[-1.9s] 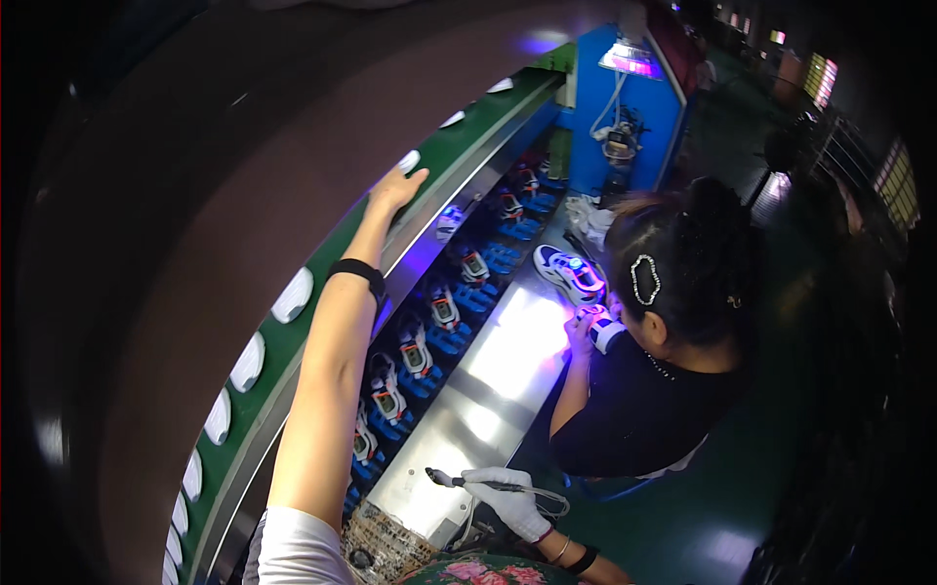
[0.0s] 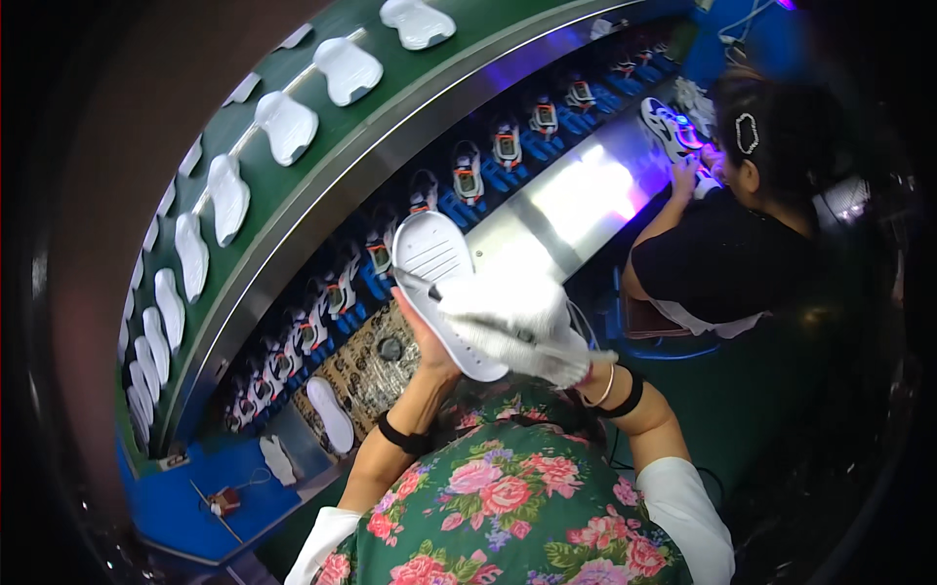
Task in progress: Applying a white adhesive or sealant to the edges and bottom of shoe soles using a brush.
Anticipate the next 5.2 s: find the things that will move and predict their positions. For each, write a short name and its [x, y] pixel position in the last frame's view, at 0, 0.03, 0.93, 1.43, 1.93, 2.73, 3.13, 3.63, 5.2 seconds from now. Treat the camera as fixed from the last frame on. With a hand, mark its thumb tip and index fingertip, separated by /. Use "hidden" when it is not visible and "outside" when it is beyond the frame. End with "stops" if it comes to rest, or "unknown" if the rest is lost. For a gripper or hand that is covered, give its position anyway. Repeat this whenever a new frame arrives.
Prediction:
glue brush with hose: [436, 292] [454, 283] [434, 322] [443, 308] [437, 353] [467, 220] [449, 229] [433, 262] [450, 322]
white shoe sole: [445, 295] [446, 297] [422, 268] [402, 259] [429, 263] [381, 166] [435, 246] [448, 261] [427, 211]
left hand: [392, 290]/[449, 256] [389, 290]/[446, 255] [370, 264]/[457, 261] [346, 249]/[429, 239] [371, 226]/[462, 237] [316, 199]/[382, 154] [391, 245]/[463, 219] [407, 273]/[479, 244] [374, 220]/[456, 199]
right hand: [466, 308]/[450, 295] [469, 299]/[455, 285] [458, 350]/[445, 343] [465, 341]/[449, 330] [464, 376]/[446, 370] [508, 223]/[499, 204] [487, 253]/[477, 229] [473, 308]/[452, 286] [476, 347]/[469, 332]

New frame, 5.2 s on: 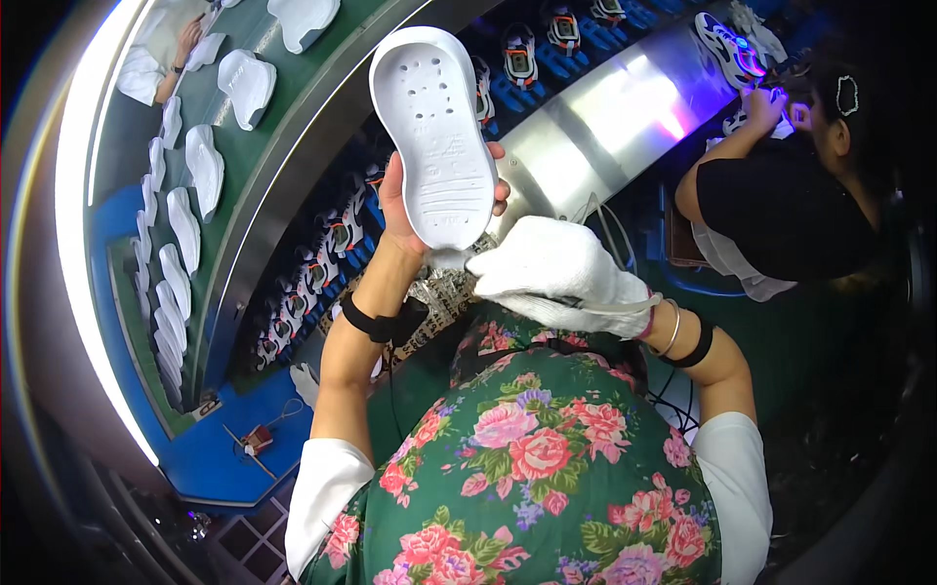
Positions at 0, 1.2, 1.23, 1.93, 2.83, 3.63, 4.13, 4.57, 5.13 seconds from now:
glue brush with hose: [471, 263] [490, 224] [487, 231] [550, 221] [595, 187] [597, 186] [583, 185] [515, 157] [459, 160]
white shoe sole: [436, 139] [468, 122] [468, 123] [491, 115] outside stops
white shoe sole: hidden hidden hidden hidden hidden outside outside [479, 211] [468, 211]
left hand: [377, 152]/[471, 119] [416, 121]/[497, 108] [419, 120]/[497, 108] [436, 101]/[519, 94] outside outside [498, 6]/outside [424, 202]/[495, 179] [397, 213]/[462, 158]
right hand: [502, 290]/[493, 276] [512, 267]/[504, 251] [512, 256]/[506, 240] [581, 238]/[579, 224] [613, 198]/[609, 186] [613, 194]/[607, 182] [604, 194]/[596, 184] [550, 170]/[541, 147] [498, 215]/[469, 187]

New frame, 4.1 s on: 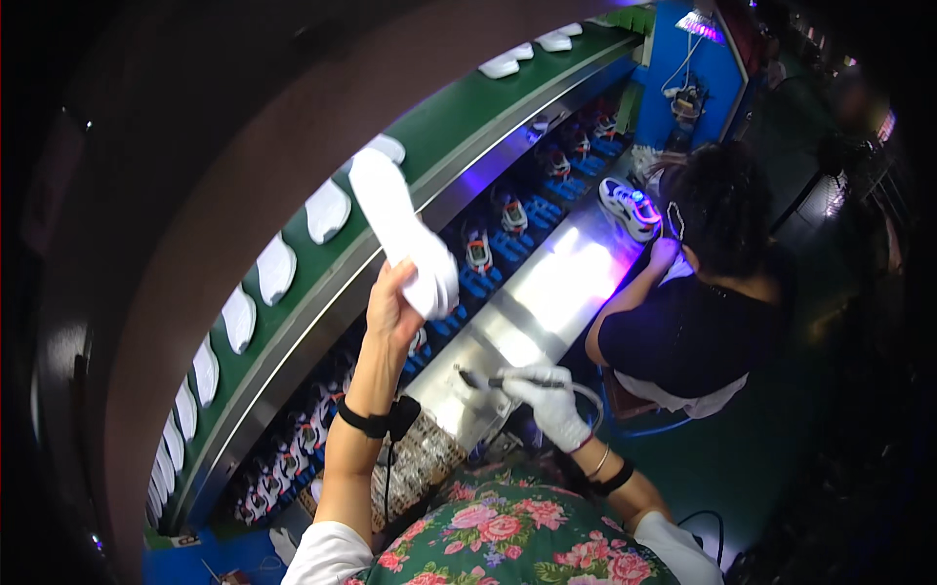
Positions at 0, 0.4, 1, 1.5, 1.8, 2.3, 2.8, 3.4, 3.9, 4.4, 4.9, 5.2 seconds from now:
glue brush with hose: [495, 382] [426, 378] [386, 385] [383, 425] [395, 429] [412, 414] [416, 443] [440, 444] [467, 392] [467, 379] [437, 373] [446, 362]
white shoe sole: [403, 234] [417, 410] [407, 412] [402, 403] [395, 394] [375, 379] [390, 367] [434, 382] [446, 400] [444, 370] [455, 372] [445, 362]
left hand: [409, 266]/[414, 224] [375, 405]/[428, 385] [356, 413]/[401, 372] [357, 401]/[402, 367] [352, 392]/[416, 372] [327, 380]/[389, 356] [337, 346]/[410, 337] [389, 339]/[459, 362] [439, 388]/[457, 372] [408, 377]/[458, 350] [424, 380]/[472, 361] [417, 370]/[465, 346]
right hand: [512, 386]/[505, 379] [449, 384]/[442, 369] [414, 418]/[392, 403] [410, 448]/[395, 439] [419, 443]/[406, 432] [436, 440]/[424, 432] [441, 460]/[427, 455] [459, 461]/[449, 459] [483, 406]/[474, 396] [487, 398]/[483, 384] [465, 409]/[454, 384] [465, 397]/[454, 379]

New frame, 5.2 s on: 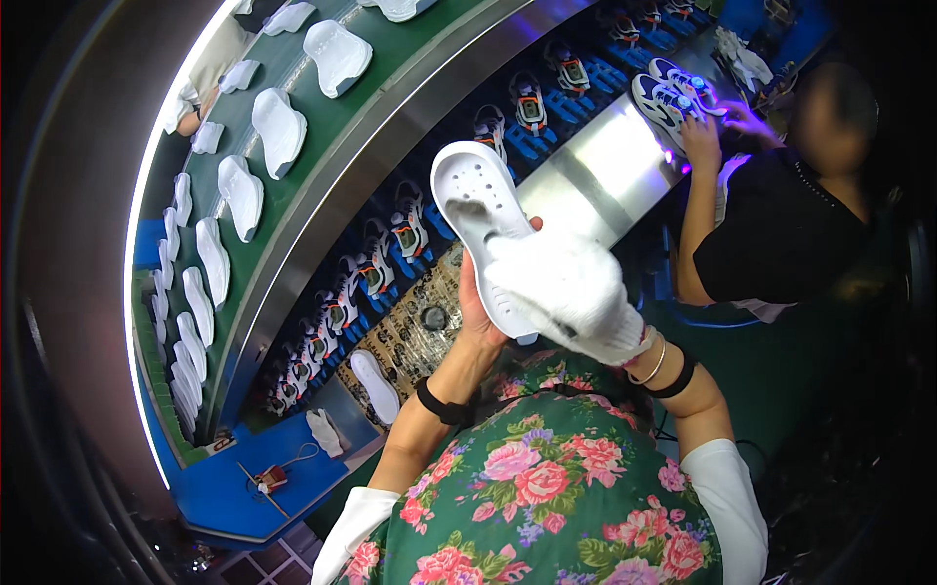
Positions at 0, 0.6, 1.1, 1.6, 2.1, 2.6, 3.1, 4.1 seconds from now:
glue brush with hose: [489, 243] [505, 240] [497, 303] [519, 271] [521, 287] [534, 264] [576, 166] [604, 228]
white shoe sole: [488, 237] [456, 203] [461, 193] [489, 192] [507, 180] [500, 167] [533, 199] outside
left hand: [453, 247]/[514, 218] [416, 218]/[491, 177] [406, 208]/[490, 173] [426, 198]/[515, 179] [445, 178]/[530, 167] [444, 162]/[528, 155] [491, 195]/[549, 193] outside
right hand: [512, 290]/[499, 267] [535, 280]/[525, 261] [529, 321]/[520, 305] [547, 300]/[542, 287] [547, 324]/[536, 317] [560, 279]/[557, 267] [588, 218]/[583, 195] [619, 237]/[617, 229]

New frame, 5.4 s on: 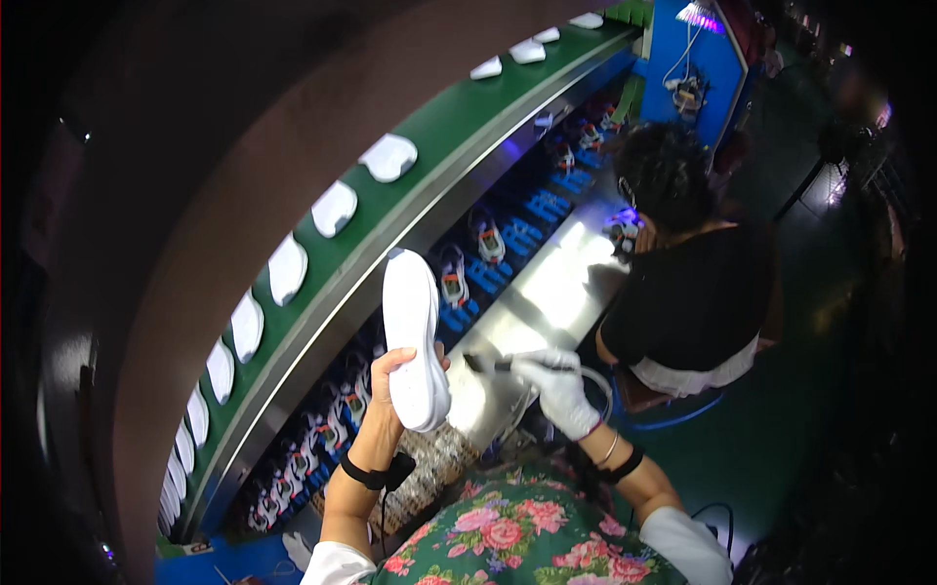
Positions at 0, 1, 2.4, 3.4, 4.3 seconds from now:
glue brush with hose: [502, 366] [412, 423] [444, 460] [466, 463] [488, 384]
white shoe sole: [414, 339] [441, 403] [404, 388] [454, 384] [463, 371]
left hand: [410, 353]/[432, 337] [390, 406]/[443, 371] [350, 389]/[416, 361] [412, 342]/[485, 368] [432, 385]/[477, 348]
right hand: [519, 369]/[513, 359] [441, 442]/[425, 430] [471, 477]/[462, 469] [491, 475]/[480, 468] [509, 403]/[504, 389]

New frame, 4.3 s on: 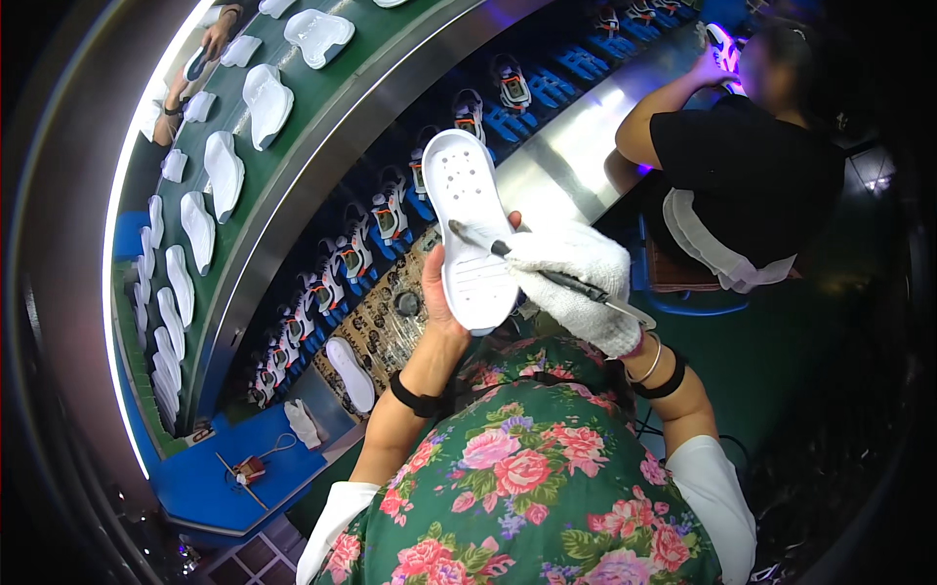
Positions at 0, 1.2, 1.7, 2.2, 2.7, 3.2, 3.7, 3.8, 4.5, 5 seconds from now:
glue brush with hose: [499, 249] [477, 236] [496, 240] [486, 303] [497, 290] [495, 284] [560, 138] [564, 122] [599, 228] [585, 212]
white shoe sole: [470, 230] [453, 190] [443, 180] [458, 170] [476, 162] [483, 149] [508, 187] [509, 187] [502, 83] outside
left hand: [431, 243]/[489, 204] [411, 205]/[480, 171] [398, 190]/[475, 159] [397, 175]/[489, 156] [412, 171]/[499, 145] [426, 150]/[505, 140] [463, 174]/[530, 173] [467, 177]/[532, 174] [437, 76]/[522, 71] outside
right hand: [523, 276]/[519, 258] [504, 277]/[495, 256] [524, 264]/[517, 245] [516, 322]/[509, 308] [529, 319]/[523, 302] [524, 304]/[521, 290] [575, 164]/[569, 144] [577, 154]/[568, 136] [621, 242]/[618, 226] [598, 223]/[597, 211]

